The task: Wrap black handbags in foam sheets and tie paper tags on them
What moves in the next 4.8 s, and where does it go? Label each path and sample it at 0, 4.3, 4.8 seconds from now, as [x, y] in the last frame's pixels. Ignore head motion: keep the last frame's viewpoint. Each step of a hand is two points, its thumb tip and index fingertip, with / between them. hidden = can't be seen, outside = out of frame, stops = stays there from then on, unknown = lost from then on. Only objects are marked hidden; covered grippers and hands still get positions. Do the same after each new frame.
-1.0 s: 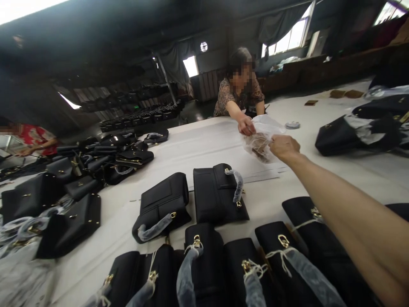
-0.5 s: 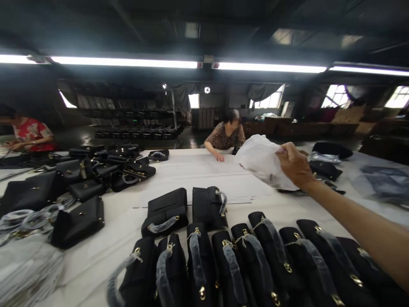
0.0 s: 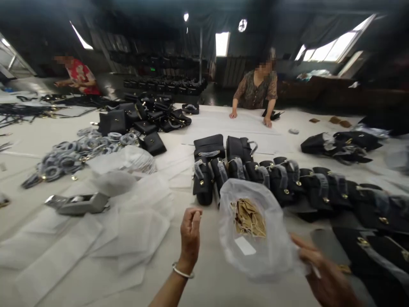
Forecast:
clear plastic bag of paper tags: [252, 227] [188, 250] [174, 219]
left hand: [200, 214]/[205, 216] [178, 221]/[178, 225] unknown
right hand: [287, 277]/[281, 268] [216, 223]/[220, 224] [156, 279]/[151, 255]

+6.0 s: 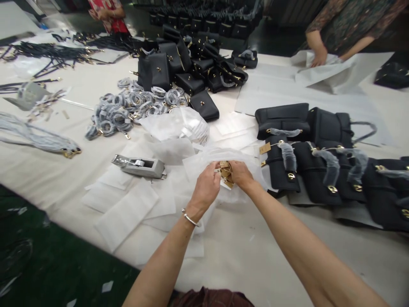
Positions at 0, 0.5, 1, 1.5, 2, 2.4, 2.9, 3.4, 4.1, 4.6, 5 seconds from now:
brown paper tag with string: hidden hidden [292, 229] outside outside [327, 288] outside outside outside outside outside
left hand: [217, 174]/[223, 163] [217, 173]/[220, 161] [254, 215]/[266, 198] [287, 263]/[282, 262] [236, 194]/[235, 199] [291, 251]/[303, 235] [328, 294]/[325, 297] outside unknown
right hand: [230, 172]/[226, 167] [234, 186]/[234, 169] [312, 237]/[280, 212] outside/[317, 258] outside/[310, 281] [341, 290]/[315, 265] outside/[351, 304] outside unknown

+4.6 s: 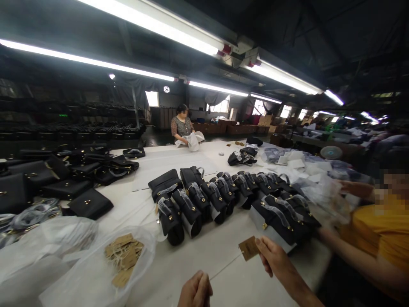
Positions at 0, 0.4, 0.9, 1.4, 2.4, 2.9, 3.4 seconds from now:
brown paper tag with string: [249, 248] [248, 243] [261, 254] [265, 257] [271, 255] [314, 245] [312, 251]
left hand: [209, 269]/[209, 295] [209, 267]/[206, 278] [214, 263]/[212, 271] [215, 262]/[215, 275] [223, 271]/[220, 279] [230, 280]/[227, 281] [227, 281]/[223, 282]
right hand: [253, 237]/[261, 253] [257, 242]/[254, 242] [265, 245]/[268, 248] [268, 246]/[269, 247] [281, 255]/[281, 261] [310, 242]/[322, 247] [314, 252]/[318, 250]

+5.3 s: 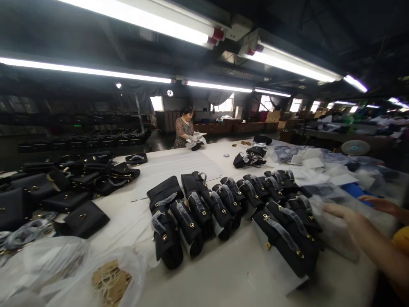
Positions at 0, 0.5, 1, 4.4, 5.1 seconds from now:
black handbag with wrapped handle: [166, 194] [166, 194] [166, 194] outside outside

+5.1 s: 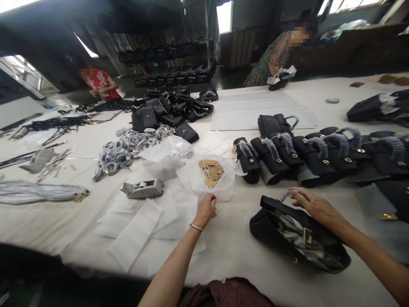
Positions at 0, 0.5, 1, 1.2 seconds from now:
left hand: [212, 203]/[215, 202] [214, 220]/[217, 216] [240, 207]/[238, 190] [272, 234]/[266, 205]

